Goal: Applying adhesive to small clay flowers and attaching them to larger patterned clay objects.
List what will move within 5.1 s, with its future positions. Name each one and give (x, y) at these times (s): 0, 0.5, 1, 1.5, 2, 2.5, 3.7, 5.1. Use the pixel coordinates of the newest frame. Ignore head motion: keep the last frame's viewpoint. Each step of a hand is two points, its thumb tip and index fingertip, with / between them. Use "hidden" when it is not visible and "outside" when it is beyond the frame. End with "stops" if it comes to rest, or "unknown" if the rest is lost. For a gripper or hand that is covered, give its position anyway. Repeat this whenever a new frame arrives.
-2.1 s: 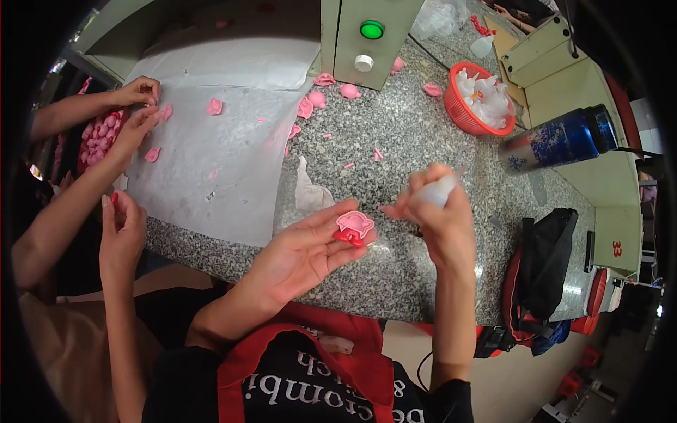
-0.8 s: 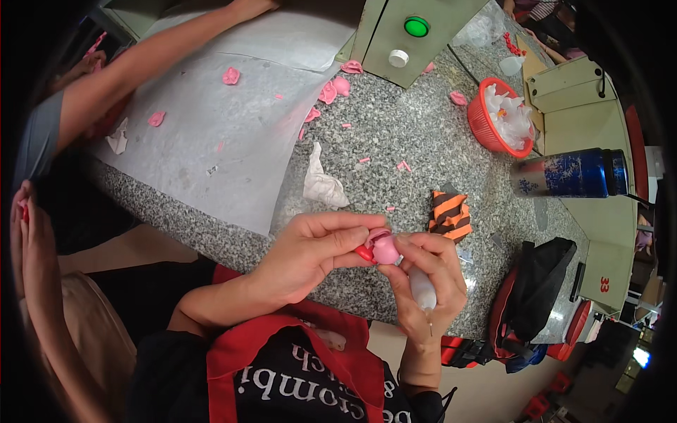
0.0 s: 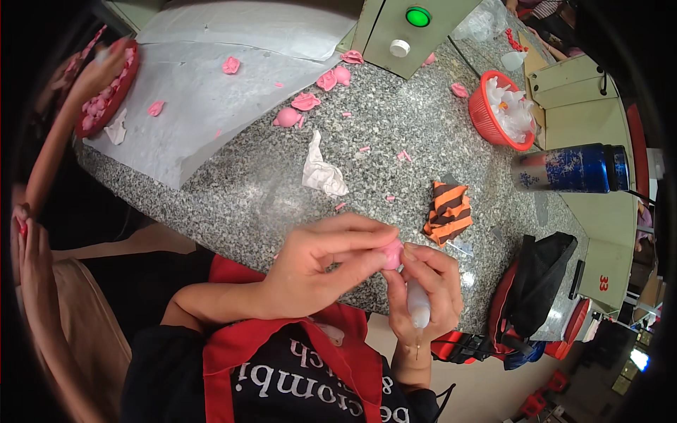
translucent glue bottle: (418, 306) (428, 297) (431, 294) (430, 301) (448, 280) (456, 272) (428, 286) (432, 270)
pink toy half with red feet: (385, 254) (380, 261) (377, 261) (383, 266) (395, 260) (392, 245) (408, 230) (402, 211)
rounded pink toy half: (391, 256) (395, 273) (398, 274) (402, 278) (416, 271) (416, 239) (432, 243) (421, 222)
orange and brown striped cloth: (449, 211) (449, 211) (449, 211) (449, 211) (449, 211) (449, 211) (449, 211) (421, 236)
left hand: (373, 261)/(395, 237) (359, 276)/(382, 249) (356, 270)/(378, 248) (360, 273)/(385, 257) (379, 276)/(399, 248) (384, 239)/(404, 231) (394, 227)/(416, 220) (397, 218)/(408, 203)
right hand: (389, 265)/(406, 251) (376, 282)/(400, 258) (379, 281)/(395, 264) (374, 287)/(396, 274) (401, 272)/(414, 267) (414, 261)/(418, 247) (403, 255)/(423, 253) (409, 243)/(416, 237)

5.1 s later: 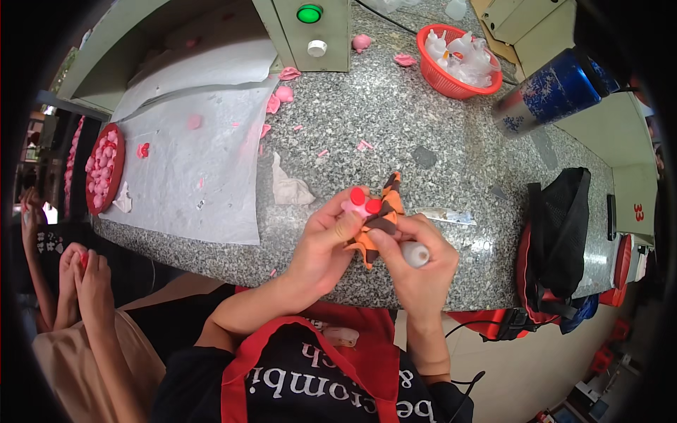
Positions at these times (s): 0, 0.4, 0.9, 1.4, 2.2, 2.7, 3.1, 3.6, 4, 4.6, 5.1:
translucent glue bottle: (415, 254) (422, 275) (427, 268) (422, 266) (427, 243) (420, 237) (428, 248) (422, 241) (421, 243) (434, 253) (429, 249)
pink toy half with red feet: (363, 202) (360, 193) (377, 223) (373, 225) (379, 250) (380, 243) (375, 258) (372, 256) (374, 251) (380, 236) (379, 234)
rounded pink toy half: (355, 208) (356, 201) (377, 232) (371, 233) (374, 240) (375, 234) (374, 248) (373, 246) (376, 242) (388, 232) (386, 230)
orange and brown striped cloth: (379, 222) (378, 239) (427, 192) stops
left hand: (354, 211)/(371, 192) (348, 202)/(371, 190) (361, 231)/(381, 204) (361, 234)/(379, 212) (369, 257)/(392, 219) (368, 239)/(384, 213) (368, 253)/(388, 203) (363, 255)/(388, 209) (374, 248)/(391, 207) (381, 248)/(387, 215) (378, 242)/(386, 213)
right hand: (382, 232)/(387, 223) (407, 244)/(412, 235) (388, 243)/(399, 236) (383, 244)/(393, 237) (392, 249)/(384, 218) (388, 244)/(385, 223) (396, 257)/(384, 227) (382, 257)/(376, 233) (381, 249)/(379, 233) (392, 243)/(396, 216) (390, 239)/(390, 216)

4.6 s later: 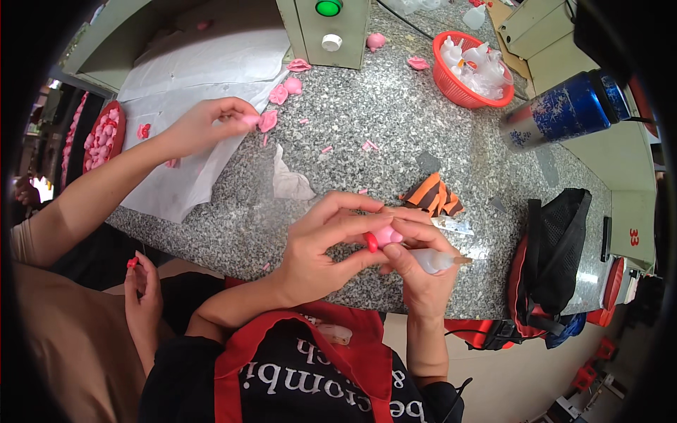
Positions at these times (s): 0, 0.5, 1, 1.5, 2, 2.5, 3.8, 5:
translucent glue bottle: (432, 260) (426, 255) (425, 243) (298, 89) (293, 97) (296, 82) (286, 169) (356, 78)
pink toy half with red feet: (379, 239) (377, 236) (369, 227) (250, 170) (245, 173) (245, 167) (238, 183) (242, 184)
rounded pink toy half: (387, 236) (385, 233) (377, 223) (254, 164) (252, 169) (250, 164) (244, 176) (252, 183)
left hand: (378, 251)/(388, 218) (376, 244)/(387, 217) (371, 235)/(376, 205) (261, 181)/(245, 153) (251, 178)/(246, 159) (249, 177)/(243, 158) (248, 196)/(234, 167) (246, 196)/(242, 163)
right hand: (390, 247)/(396, 221) (388, 242)/(390, 219) (387, 230)/(388, 213) (286, 115)/(301, 76) (288, 105)/(291, 88) (272, 94)/(282, 87) (254, 185)/(241, 166) (334, 79)/(341, 63)

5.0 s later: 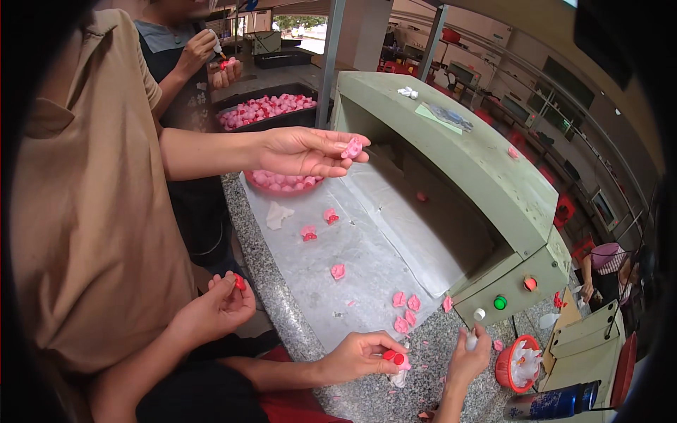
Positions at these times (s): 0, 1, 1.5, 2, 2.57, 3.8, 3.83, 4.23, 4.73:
translucent glue bottle: (471, 342) (471, 337) (471, 334) outside (432, 419) (427, 422) (427, 422) (426, 422) (428, 415)
pink toy half with red feet: (397, 360) (374, 339) (392, 345) (413, 389) (410, 397) (417, 405) (418, 405) (415, 407) (416, 397)
rounded pink toy half: (403, 365) (380, 345) (400, 350) (417, 395) (408, 403) (412, 402) (413, 402) (413, 404) (410, 395)
left hand: (394, 368)/(405, 350) (373, 347)/(381, 332) (385, 355)/(398, 334) (405, 396)/(422, 379) (403, 397)/(418, 387) (403, 408)/(423, 397) (404, 409)/(424, 397) (402, 408)/(418, 402) (400, 403)/(415, 393)
right hand: (461, 333)/(471, 327) (464, 322)/(467, 320) (468, 337)/(468, 326) (410, 404)/(426, 392) (415, 409)/(423, 392) (415, 412)/(425, 394) (416, 412)/(426, 394) (409, 412)/(422, 395) (410, 401)/(423, 385)

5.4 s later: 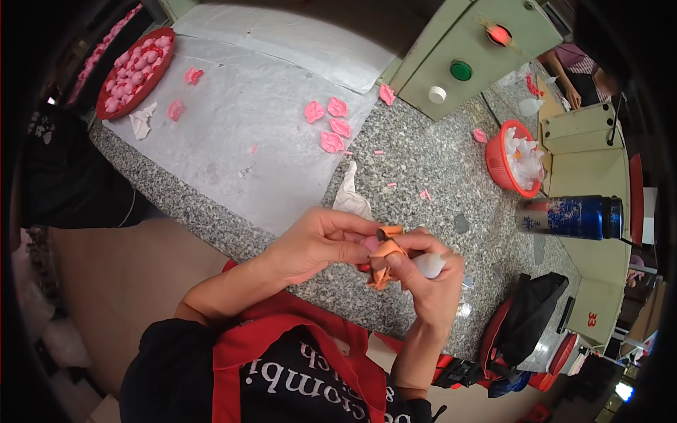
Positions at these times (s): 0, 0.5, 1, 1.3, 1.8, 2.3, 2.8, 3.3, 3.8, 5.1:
translucent glue bottle: (427, 265) (486, 257) (416, 255) (426, 257) (446, 259) (429, 313) (415, 322) (415, 322) (412, 323) (418, 326)
pink toy half with red feet: (367, 252) (155, 78) hidden hidden hidden hidden hidden hidden hidden hidden
rounded pink toy half: (370, 243) (151, 77) hidden hidden hidden hidden hidden hidden hidden hidden
orange and brown striped cloth: (385, 257) (461, 219) stops
pink toy half with red feet: (176, 110) (176, 110) (179, 116) (230, 141) (365, 222) (377, 232) (386, 247) (387, 252) (386, 253) hidden
left hand: (366, 251)/(384, 229) (156, 74)/(151, 70) (181, 103)/(183, 105) (227, 121)/(241, 123) (356, 205)/(384, 203) (357, 215)/(384, 210) (359, 234)/(384, 222) (359, 238)/(384, 228) (359, 239)/(384, 229) unknown
right hand: (390, 259)/(395, 246) (470, 239)/(482, 230) (397, 238)/(408, 227) (403, 252)/(420, 232) (439, 260)/(456, 244) (423, 314)/(444, 289) (391, 312)/(422, 302) (392, 310)/(423, 303) (391, 309)/(420, 302) (394, 312)/(425, 309)

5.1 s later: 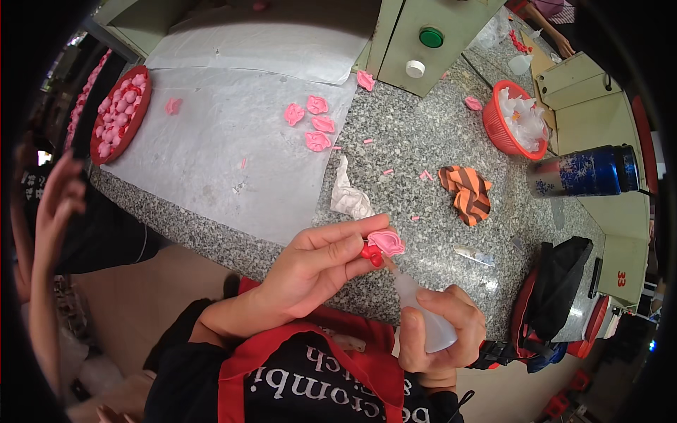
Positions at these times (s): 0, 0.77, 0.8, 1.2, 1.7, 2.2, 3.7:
translucent glue bottle: (426, 316) (427, 314) (427, 314) (440, 309) (431, 315) (441, 317) (431, 320)
right hand: (400, 304)/(430, 297) (401, 302)/(433, 294) (401, 302)/(432, 294) (420, 296)/(446, 293) (404, 306)/(431, 301) (421, 302)/(449, 298) (413, 310)/(434, 303)

